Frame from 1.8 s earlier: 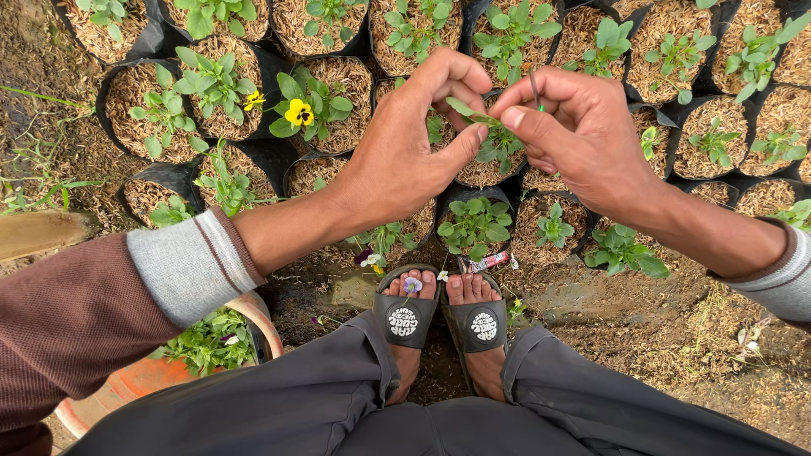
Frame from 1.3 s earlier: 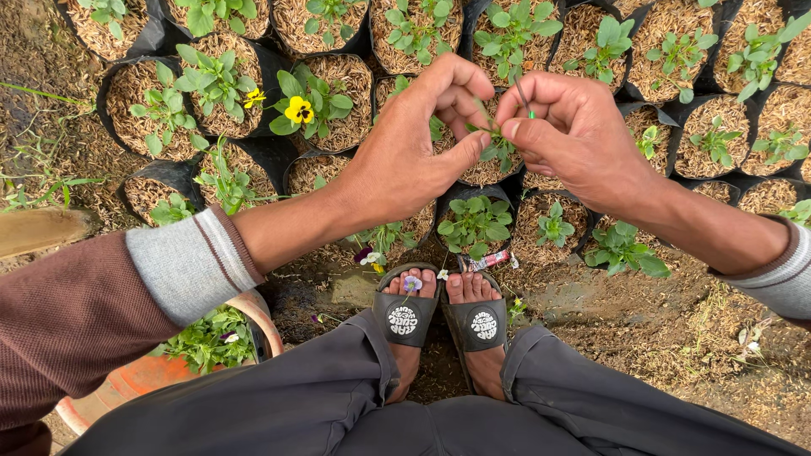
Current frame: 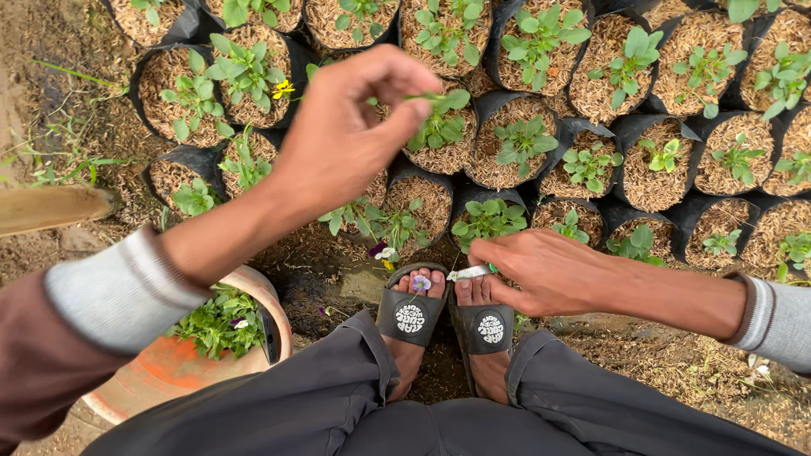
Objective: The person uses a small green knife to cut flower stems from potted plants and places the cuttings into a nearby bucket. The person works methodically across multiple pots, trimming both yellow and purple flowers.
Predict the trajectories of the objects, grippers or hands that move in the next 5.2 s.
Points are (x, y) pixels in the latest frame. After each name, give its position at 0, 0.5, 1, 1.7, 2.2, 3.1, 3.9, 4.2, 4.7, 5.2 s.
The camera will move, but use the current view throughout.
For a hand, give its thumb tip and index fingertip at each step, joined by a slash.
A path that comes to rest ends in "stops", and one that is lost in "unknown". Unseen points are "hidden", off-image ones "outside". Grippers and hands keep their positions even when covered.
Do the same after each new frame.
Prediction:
small green knife: (483, 270) (444, 269) (421, 230) outside outside outside outside outside outside outside
left hand: (422, 107)/(428, 90) (166, 330)/(166, 320) (165, 385)/(151, 361) outside outside outside outside outside outside outside
right hand: (491, 284)/(484, 266) (462, 274)/(445, 265) (430, 236)/(404, 226) outside outside outside outside outside outside outside

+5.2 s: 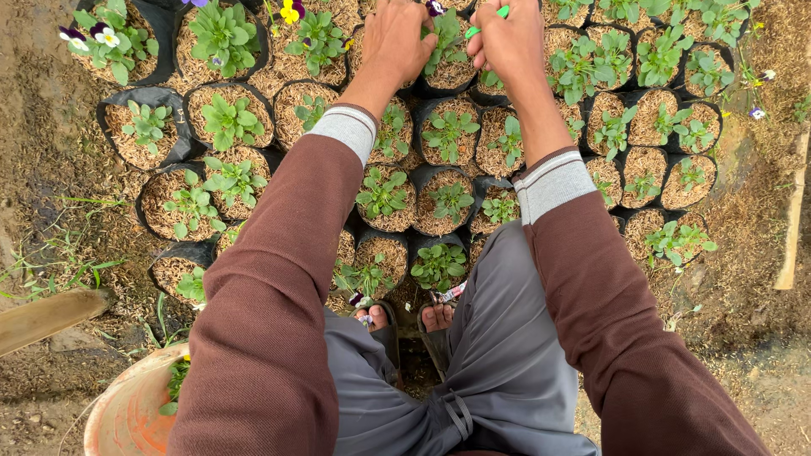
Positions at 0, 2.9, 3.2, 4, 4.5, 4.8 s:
small green knife: (487, 22) (481, 58) (458, 26) (462, 35) (460, 38) (456, 46)
purple and white flower stem: (436, 16) (421, 25) (420, 14) (429, 9) stops
left hand: (433, 39)/(424, 29) (405, 11)/(396, 15) (415, 14)/outside (423, 22)/(410, 2) (415, 12)/outside (418, 8)/outside
right hand: (485, 8)/(477, 21) (486, 60)/(486, 46) (457, 30)/(459, 16) (459, 35)/(461, 22) (455, 39)/(457, 25) (450, 44)/(451, 29)

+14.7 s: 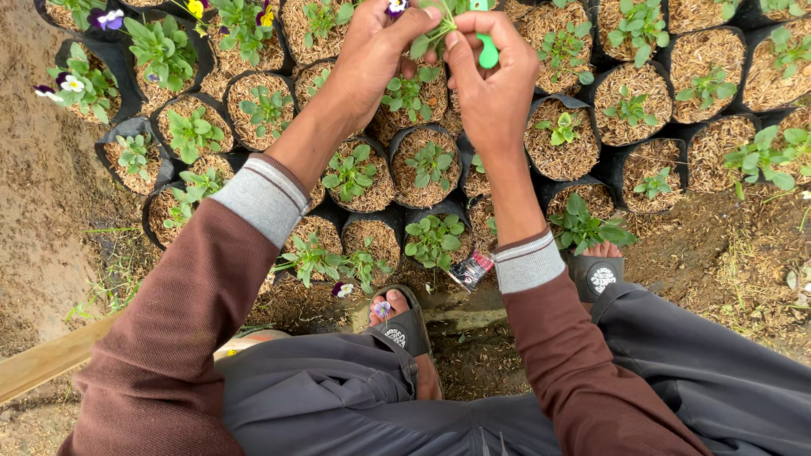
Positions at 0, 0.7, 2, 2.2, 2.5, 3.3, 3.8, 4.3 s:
small green knife: (484, 38) (493, 54) (506, 50) (505, 52) (509, 50) (512, 31) (522, 50) (510, 55)
purple and white flower stem: (428, 25) (440, 38) (447, 49) (448, 49) (453, 53) (457, 45) stops
left hand: (436, 16)/(435, 19) (451, 46)/(443, 55) (458, 61)/(458, 61) (460, 60)/(459, 59) (467, 62)/(463, 62) (467, 43)/(464, 45) (465, 48)/(464, 52) (460, 46)/(466, 45)
right hand: (448, 31)/(449, 27) (462, 57)/(472, 59) (472, 50)/(474, 44) (471, 55)/(474, 51) (480, 54)/(485, 54) (495, 49)/(486, 46) (496, 47)/(494, 54) (482, 45)/(475, 46)

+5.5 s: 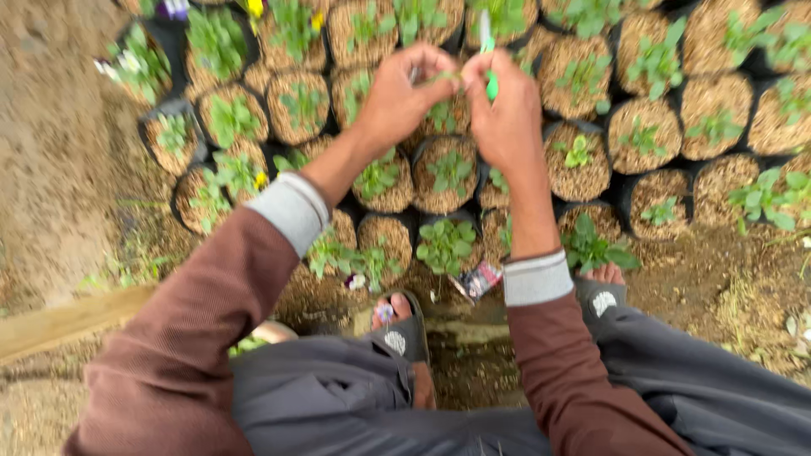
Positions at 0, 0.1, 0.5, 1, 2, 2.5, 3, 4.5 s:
small green knife: (488, 63) (484, 62) (484, 73) (422, 92) (399, 91) hidden hidden (318, 67)
purple and white flower stem: (442, 77) (438, 74) (292, 164) (168, 420) (167, 452) outside outside hidden
left hand: (458, 84)/(454, 76) (450, 86)/(446, 79) (316, 172)/(315, 161) (194, 397)/(180, 390) outside/(235, 445) (260, 438)/(263, 434) (339, 400)/(320, 395) (289, 278)/(265, 254)
right hand: (467, 75)/(470, 79) (464, 77)/(466, 80) (461, 81)/(462, 82) (404, 104)/(399, 99) (386, 110)/(382, 72) unknown

